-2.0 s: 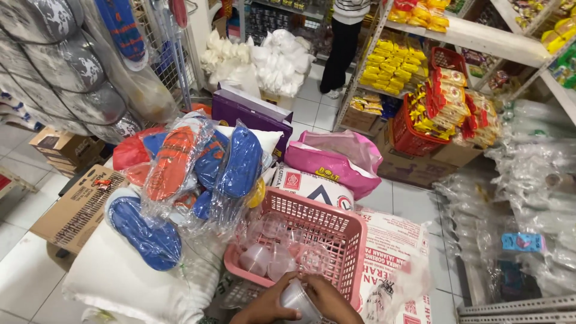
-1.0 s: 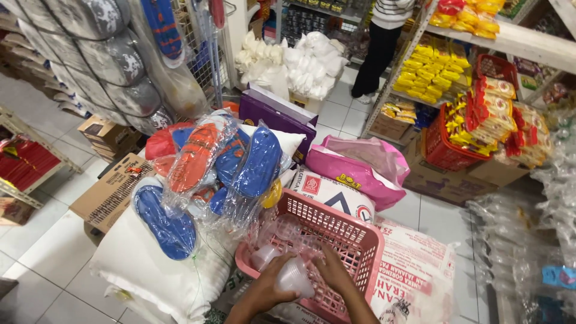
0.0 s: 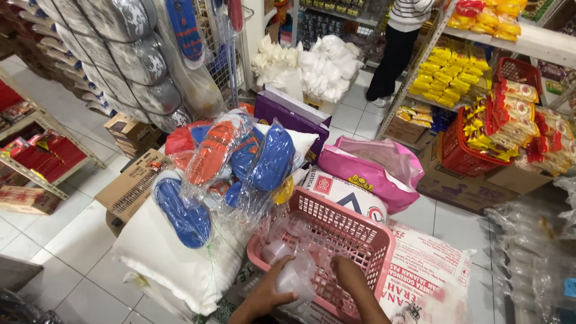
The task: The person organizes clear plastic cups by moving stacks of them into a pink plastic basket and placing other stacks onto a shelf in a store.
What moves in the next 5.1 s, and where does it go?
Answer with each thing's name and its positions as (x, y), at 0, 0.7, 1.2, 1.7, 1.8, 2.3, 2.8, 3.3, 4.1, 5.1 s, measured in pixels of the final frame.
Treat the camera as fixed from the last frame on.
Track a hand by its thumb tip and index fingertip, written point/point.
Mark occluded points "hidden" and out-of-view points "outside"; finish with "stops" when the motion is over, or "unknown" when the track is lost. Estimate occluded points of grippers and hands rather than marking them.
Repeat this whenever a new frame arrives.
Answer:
stack of clear plastic cups: (295, 279) (281, 308) outside outside outside outside outside (272, 281) (269, 252) (275, 260)
left hand: (297, 296)/(292, 255) (281, 322)/(283, 277) outside/(272, 291) outside outside outside outside/(296, 298) (256, 273)/(272, 267) (259, 236)/(277, 239) (263, 235)/(282, 240)
right hand: (334, 265)/(334, 269) (295, 323)/(292, 322) outside/(277, 294) outside outside outside (313, 321)/(307, 298) (289, 275)/(287, 263) (292, 250)/(291, 234) (281, 253)/(278, 248)

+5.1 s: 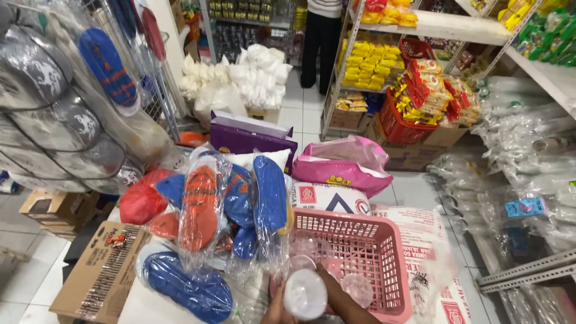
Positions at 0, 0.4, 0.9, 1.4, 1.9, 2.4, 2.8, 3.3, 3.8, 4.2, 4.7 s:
stack of clear plastic cups: (304, 294) (302, 290) (305, 294) (317, 296) (327, 296) (321, 299) (306, 297) (304, 287) (303, 292) (310, 294) (317, 292)
clear plastic cup: hidden (323, 275) (330, 282) (345, 283) (369, 286) hidden hidden hidden hidden hidden hidden
clear plastic cup: hidden hidden hidden hidden hidden hidden hidden hidden (309, 268) (327, 282) (363, 281)
left hand: (282, 273)/(302, 269) (281, 274)/(303, 273) (283, 279)/(306, 277) (294, 283)/(319, 283) (305, 285)/(326, 282) (309, 289)/(311, 279) (285, 289)/(300, 282) (282, 279)/(297, 276) (284, 279)/(300, 278) (287, 280)/(305, 278) (291, 288)/(309, 280)
right hand: (303, 282)/(297, 278) (331, 270)/(333, 260) (338, 277)/(338, 268) (351, 276)/(353, 273) (383, 278)/(375, 270) (332, 294)/(330, 277) (310, 256)/(309, 255) (296, 284)/(298, 288) (321, 266)/(322, 262) (334, 274)/(331, 266) (371, 266)/(369, 262)

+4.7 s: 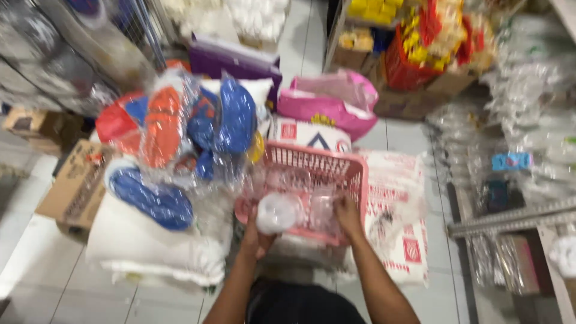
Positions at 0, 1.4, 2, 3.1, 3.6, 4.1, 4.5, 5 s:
stack of clear plastic cups: (277, 213) (287, 238) (261, 224) (305, 213) (286, 215) (274, 202) (277, 205) (288, 211)
clear plastic cup: (324, 209) (291, 201) (287, 202) (356, 224) hidden hidden hidden hidden
clear plastic cup: hidden hidden hidden (326, 209) (326, 209) (326, 209) (322, 213) (314, 211)
left hand: (252, 208)/(272, 204) (269, 228)/(278, 221) (247, 210)/(257, 205) (291, 195)/(307, 202) (270, 201)/(284, 206) (252, 192)/(270, 196) (258, 193)/(276, 197) (273, 199)/(287, 200)
right hand: (333, 196)/(332, 193) (307, 206)/(310, 201) (301, 200)/(302, 191) (365, 230)/(366, 221) (302, 217)/(303, 209) (297, 219)/(303, 205) (326, 204)/(322, 199) (326, 216)/(320, 212)

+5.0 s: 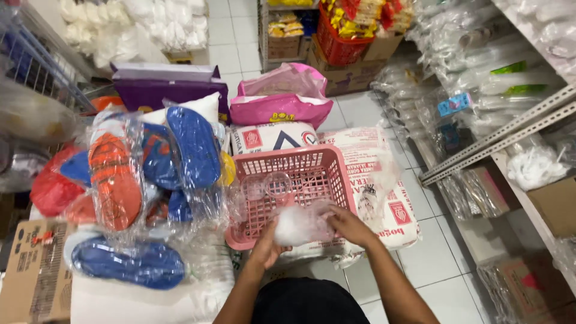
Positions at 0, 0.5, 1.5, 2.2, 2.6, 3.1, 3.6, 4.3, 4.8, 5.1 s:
stack of clear plastic cups: (292, 226) (345, 258) (350, 295) (268, 259) (254, 261) (263, 254) (285, 270) (331, 293) (330, 293) (301, 263)
clear plastic cup: (277, 186) (277, 186) (277, 186) (279, 188) (282, 192) (282, 238) hidden hidden hidden hidden
left hand: (273, 219)/(287, 214) (332, 241)/(339, 237) (345, 300)/(327, 279) (249, 269)/(254, 242) (235, 269)/(243, 246) (252, 261)/(246, 243) (274, 267)/(275, 251) (336, 301)/(303, 277) (322, 302)/(315, 276) (295, 272)/(288, 250)
right hand: (330, 219)/(322, 216) (354, 280)/(358, 232) (363, 308)/(358, 266) (284, 203)/(288, 181) (282, 199)/(282, 194) (286, 226)/(288, 234) (285, 288)/(285, 241) (337, 297)/(335, 267) (341, 289)/(323, 275) (312, 256)/(299, 247)

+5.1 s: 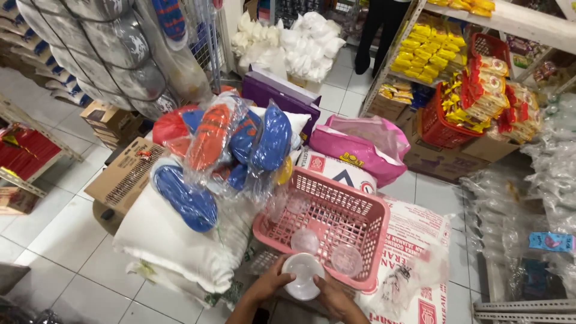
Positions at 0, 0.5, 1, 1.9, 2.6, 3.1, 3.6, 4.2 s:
stack of clear plastic cups: (302, 275) (283, 253) (279, 247) (284, 245) (307, 230) (304, 226) (298, 224) (293, 229)
left hand: (294, 276)/(297, 258) (275, 254)/(282, 239) (267, 247)/(275, 234) (274, 237)/(278, 229) (297, 223)/(302, 222) (296, 216)/(300, 216) (288, 218)/(290, 216) (284, 222)/(289, 228)
right hand: (315, 276)/(308, 265) (289, 205)/(299, 187) (283, 202)/(285, 192) (304, 238)/(308, 229) (321, 240)/(322, 231) (339, 251)/(343, 249) (312, 229)/(320, 212) (313, 220)/(321, 212)

